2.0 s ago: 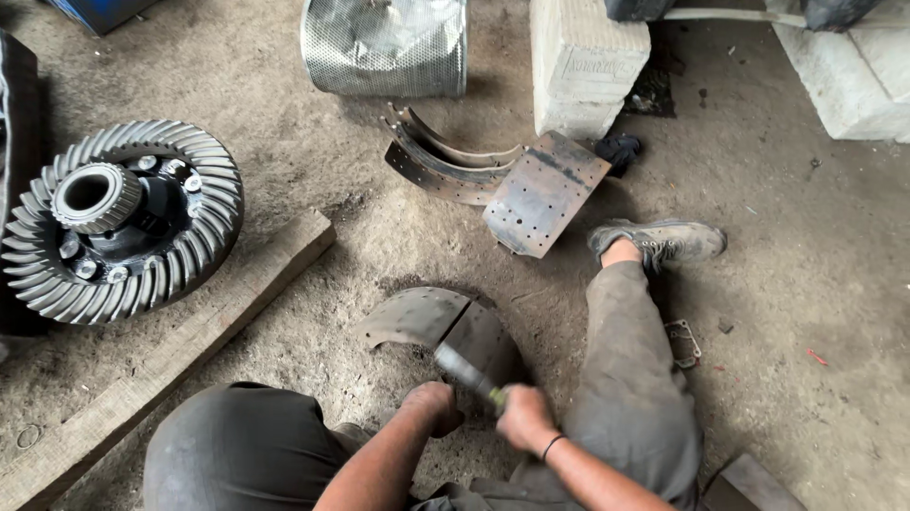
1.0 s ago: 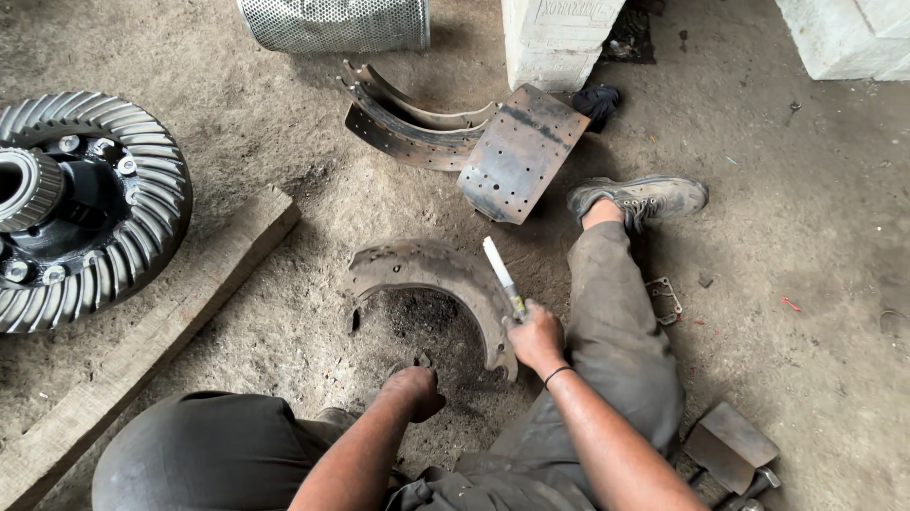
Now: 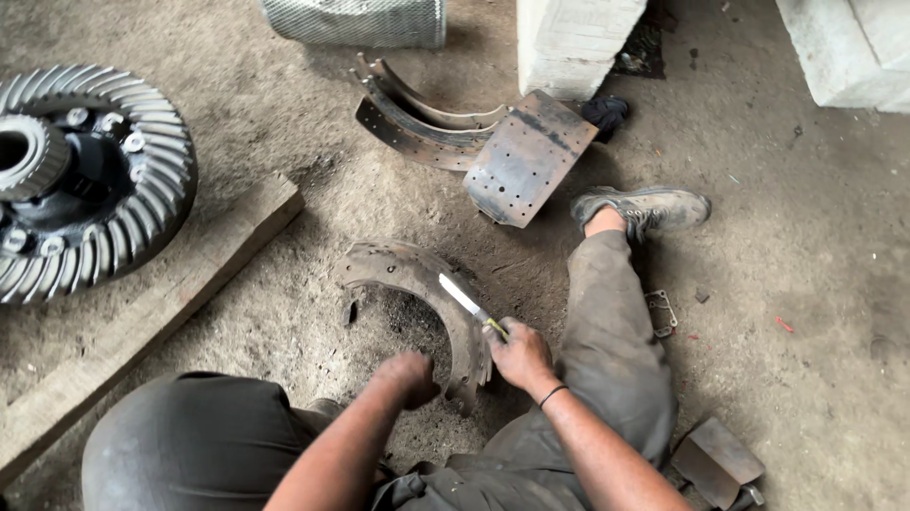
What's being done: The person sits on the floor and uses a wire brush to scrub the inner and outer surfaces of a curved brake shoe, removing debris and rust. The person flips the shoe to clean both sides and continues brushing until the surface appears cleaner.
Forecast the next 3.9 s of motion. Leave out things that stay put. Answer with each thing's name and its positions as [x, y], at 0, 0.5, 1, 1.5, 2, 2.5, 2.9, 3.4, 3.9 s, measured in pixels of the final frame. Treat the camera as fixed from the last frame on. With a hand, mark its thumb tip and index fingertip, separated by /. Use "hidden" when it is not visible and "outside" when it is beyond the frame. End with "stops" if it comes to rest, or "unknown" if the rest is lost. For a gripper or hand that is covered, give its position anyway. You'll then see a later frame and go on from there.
knife with green handle: [473, 308] [441, 272] [398, 251] [441, 304] [419, 289] [402, 296] [428, 301] stops
left hand: [439, 388]/[417, 391] [225, 258]/[201, 239] [247, 302]/[243, 298] [253, 301]/[246, 293] [253, 300]/[248, 294] [259, 299]/[251, 293] stops
right hand: [483, 328]/[498, 340] [471, 281]/[474, 274] [425, 260]/[414, 249] [444, 334]/[446, 333] [406, 322]/[405, 325] [400, 336]/[399, 336] [419, 342]/[418, 342] [430, 350]/[429, 346] [424, 340]/[425, 330]

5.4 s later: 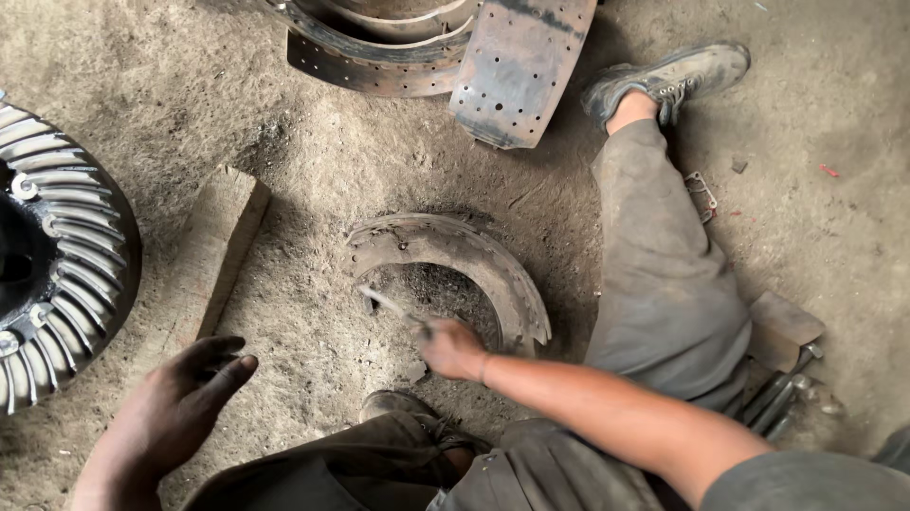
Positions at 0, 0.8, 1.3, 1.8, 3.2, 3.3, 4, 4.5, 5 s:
knife with green handle: [395, 311] [455, 306] [401, 279] hidden hidden [489, 368] hidden hidden [272, 303]
left hand: [256, 357]/[238, 348] [461, 321]/[468, 326] [402, 296]/[394, 302] [430, 326]/[425, 339] [469, 367]/[471, 361] [472, 374]/[467, 373] [455, 396]/[441, 401] [449, 362]/[436, 372] [267, 356]/[244, 345]
right hand: [426, 336]/[427, 343] [475, 362]/[474, 357] [555, 241]/[549, 240] [556, 241]/[552, 241] [546, 251]/[545, 254] [545, 252]/[543, 254] [547, 254]/[546, 255] [542, 258]/[542, 259] [517, 307]/[524, 291]

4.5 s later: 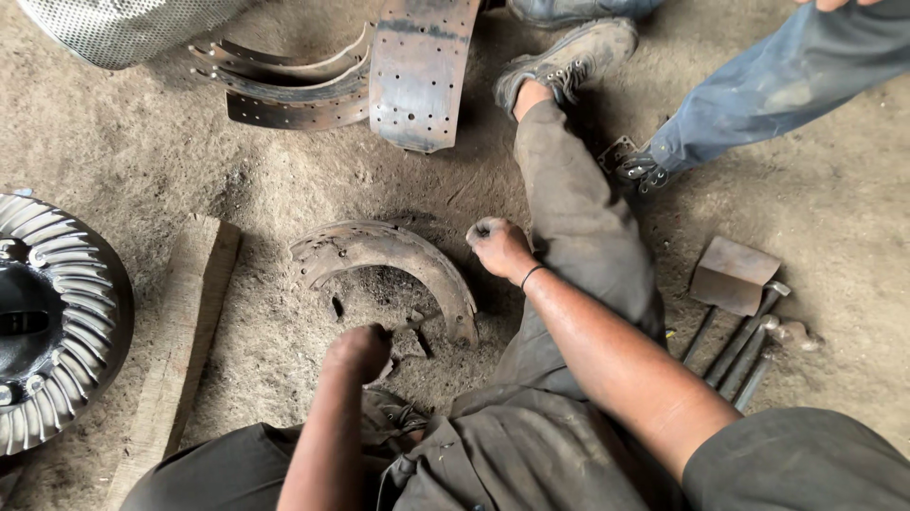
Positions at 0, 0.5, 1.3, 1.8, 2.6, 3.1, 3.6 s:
knife with green handle: hidden [201, 283] [180, 316] [185, 320] [171, 325] [167, 330] [177, 328]
left hand: [388, 335]/[382, 348] [194, 323]/[186, 319] [189, 357]/[192, 361] [189, 357]/[191, 361] [166, 368]/[170, 370] [167, 371]/[173, 377] [175, 371]/[176, 381]
right hand: [468, 235]/[474, 236] [456, 283]/[466, 269] [453, 284]/[466, 275] [451, 283]/[462, 271] [441, 280]/[444, 283] [458, 249]/[457, 253] [455, 275]/[463, 267]

